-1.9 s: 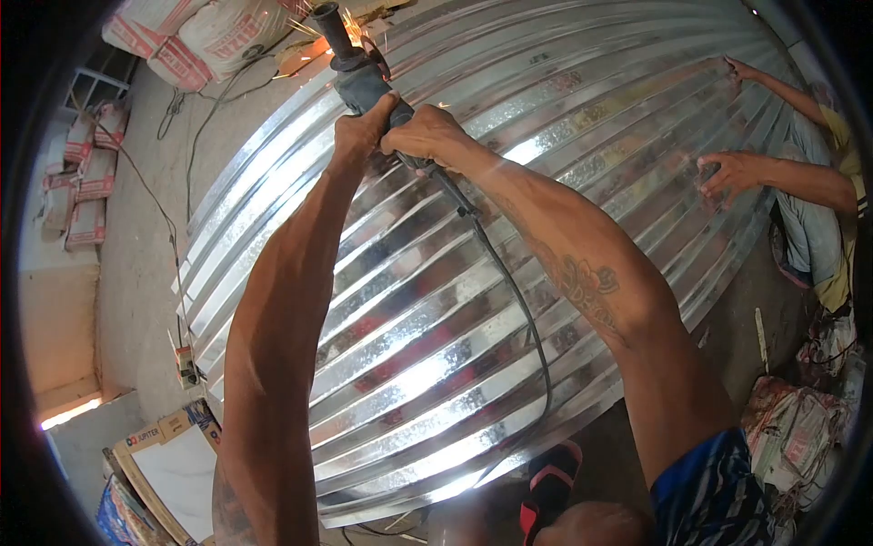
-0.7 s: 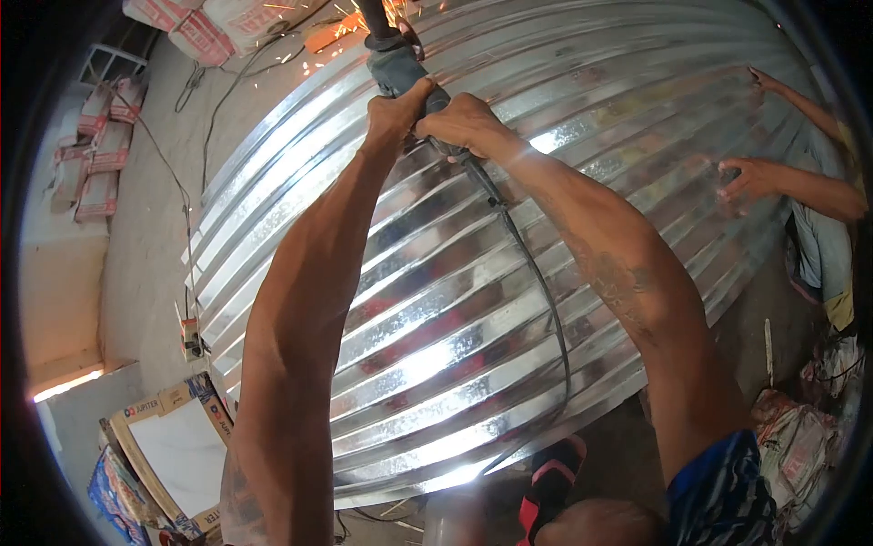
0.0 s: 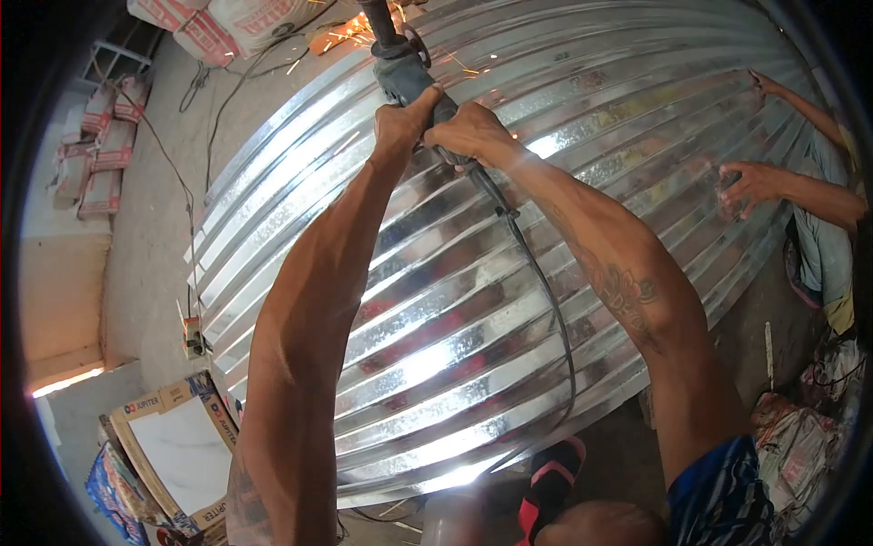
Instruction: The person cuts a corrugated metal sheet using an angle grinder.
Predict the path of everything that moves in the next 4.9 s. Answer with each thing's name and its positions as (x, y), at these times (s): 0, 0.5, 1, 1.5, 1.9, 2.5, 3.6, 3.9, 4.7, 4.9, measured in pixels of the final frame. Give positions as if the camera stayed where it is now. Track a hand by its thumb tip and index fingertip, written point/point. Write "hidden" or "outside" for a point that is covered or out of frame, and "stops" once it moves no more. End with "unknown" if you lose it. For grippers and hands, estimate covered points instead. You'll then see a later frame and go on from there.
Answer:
grey corded angle grinder: (406, 82) (408, 84) (413, 89) (415, 91) (416, 94) (418, 95) (336, 136) (327, 192) (310, 243) (321, 239)
left hand: (439, 91)/(423, 118) (439, 92)/(427, 118) (442, 99)/(424, 126) (446, 103)/(428, 129) (450, 105)/(430, 127) (453, 107)/(435, 130) (390, 145)/(383, 158) (378, 195)/(374, 202) (367, 242)/(365, 242) (382, 246)/(381, 249)
right hand: (429, 142)/(448, 144) (432, 146)/(450, 145) (434, 155)/(455, 151) (434, 157)/(458, 154) (438, 159)/(460, 157) (439, 163)/(460, 162) (400, 215)/(422, 184) (406, 263)/(418, 229) (399, 314)/(409, 274) (401, 315)/(414, 279)

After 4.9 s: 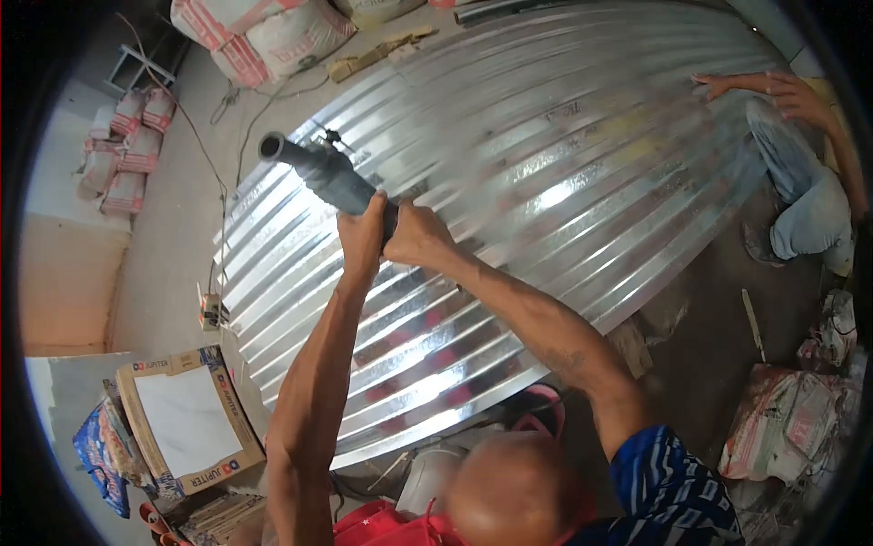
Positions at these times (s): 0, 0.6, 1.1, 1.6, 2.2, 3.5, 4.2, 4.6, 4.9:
grey corded angle grinder: (341, 188) (312, 193) (200, 186) (97, 221) (53, 214) (321, 58) (381, 72) stops
left hand: (380, 192)/(380, 200) (360, 195)/(367, 215) (256, 179)/(270, 215) (97, 211)/(126, 245) unknown
right hand: (391, 244)/(402, 224) (373, 269)/(399, 246) (276, 333)/(334, 266) (137, 378)/(195, 319) (75, 412)/(124, 330) (359, 98)/(385, 99) (398, 110)/(412, 112) stops

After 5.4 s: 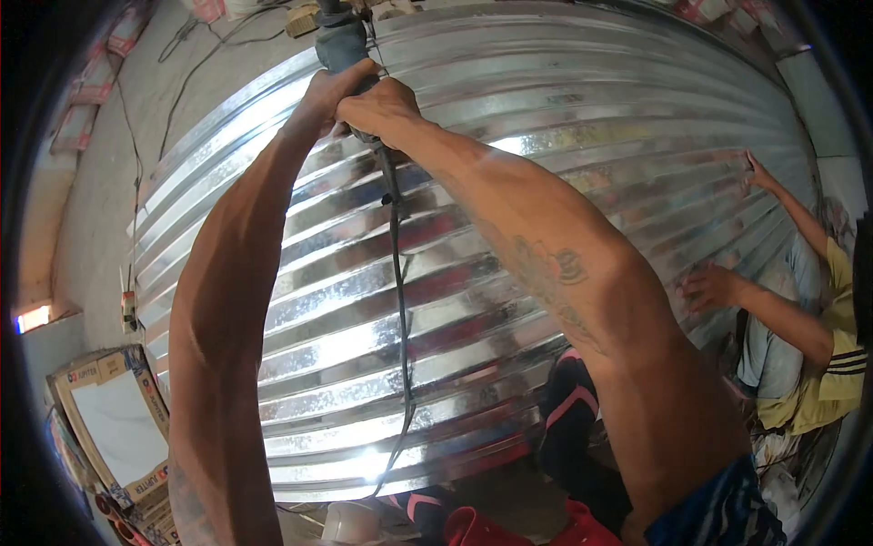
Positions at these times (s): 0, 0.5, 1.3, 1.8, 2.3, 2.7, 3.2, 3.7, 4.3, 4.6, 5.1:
grey corded angle grinder: (342, 51) (345, 51) (341, 49) (341, 50) (341, 49) (341, 49) (335, 53) (346, 70) (350, 86) stops
left hand: (373, 65)/(371, 80) (373, 67)/(373, 78) (372, 64)/(374, 78) (373, 64)/(374, 76) (375, 68)/(377, 74) (367, 69)/(377, 63) (369, 71)/(371, 81) (383, 91)/(376, 109) (393, 107)/(386, 125) stops
right hand: (344, 119)/(366, 115) (342, 118)/(364, 114) (341, 113)/(360, 111) (340, 113)/(358, 113) (334, 114)/(360, 106) (333, 113)/(357, 110) (337, 120)/(361, 118) (358, 147)/(384, 145) (355, 175)/(385, 160) (364, 167)/(385, 163) (362, 165)/(382, 165)

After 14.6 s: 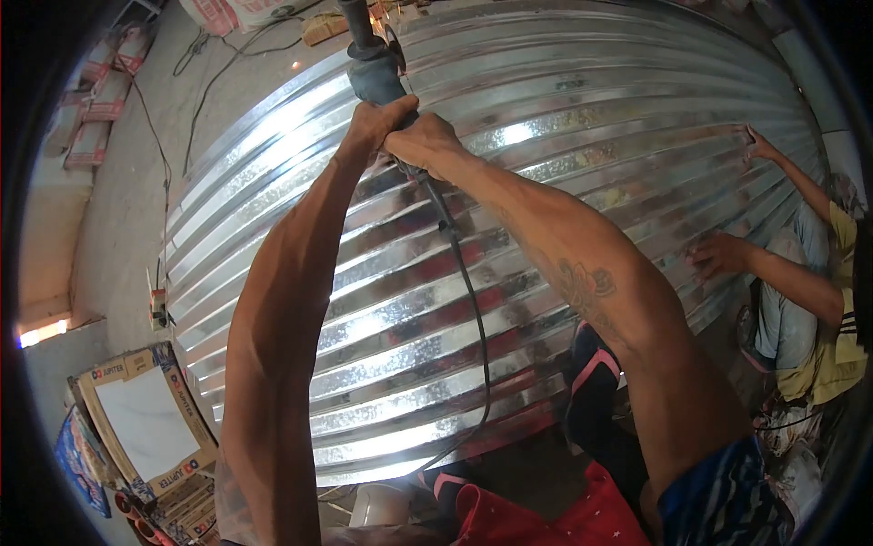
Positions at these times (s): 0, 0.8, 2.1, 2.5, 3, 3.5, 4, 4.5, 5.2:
grey corded angle grinder: (377, 82) (376, 82) (377, 81) (371, 82) (347, 96) (367, 91) (381, 86) stops
left hand: (415, 101)/(407, 118) (416, 101)/(409, 117) (414, 101)/(404, 116) (409, 102)/(403, 116) (382, 115)/(380, 127) (405, 113)/(401, 122) (412, 111)/(404, 127) (413, 107)/(409, 122) (413, 106)/(407, 119)
right hand: (389, 146)/(407, 148) (389, 146)/(407, 149) (391, 145)/(406, 150) (390, 151)/(407, 149) (375, 167)/(389, 160) (394, 165)/(409, 160) (393, 159)/(413, 158) (391, 156)/(411, 157) (387, 154)/(405, 157)

